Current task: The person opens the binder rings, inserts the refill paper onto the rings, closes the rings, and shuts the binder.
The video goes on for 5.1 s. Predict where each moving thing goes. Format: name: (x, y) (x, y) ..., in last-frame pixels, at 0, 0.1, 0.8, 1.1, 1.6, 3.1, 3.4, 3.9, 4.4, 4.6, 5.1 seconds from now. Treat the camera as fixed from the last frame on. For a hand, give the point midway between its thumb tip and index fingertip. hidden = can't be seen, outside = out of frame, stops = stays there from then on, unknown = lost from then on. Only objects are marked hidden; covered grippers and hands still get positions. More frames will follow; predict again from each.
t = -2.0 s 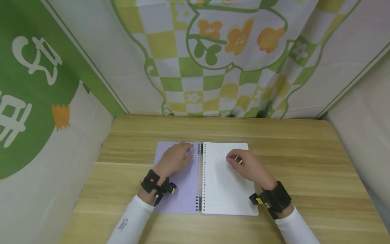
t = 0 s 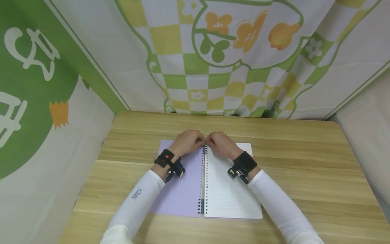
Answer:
left hand: (199, 143) (199, 143) (198, 153) (198, 153) (193, 156) (196, 196) (197, 196) (198, 195) (197, 195) (195, 201) (195, 210)
right hand: (202, 143) (202, 144) (203, 152) (202, 152) (205, 157) (200, 197) (201, 197) (200, 196) (201, 196) (203, 202) (202, 210)

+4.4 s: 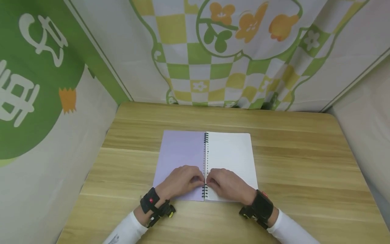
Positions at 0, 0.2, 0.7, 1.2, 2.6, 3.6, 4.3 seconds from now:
left hand: (199, 182) (197, 188) (196, 196) (197, 196) (184, 181) (149, 180) (161, 181)
right hand: (202, 182) (204, 188) (204, 196) (203, 196) (202, 197) (195, 183) (193, 173)

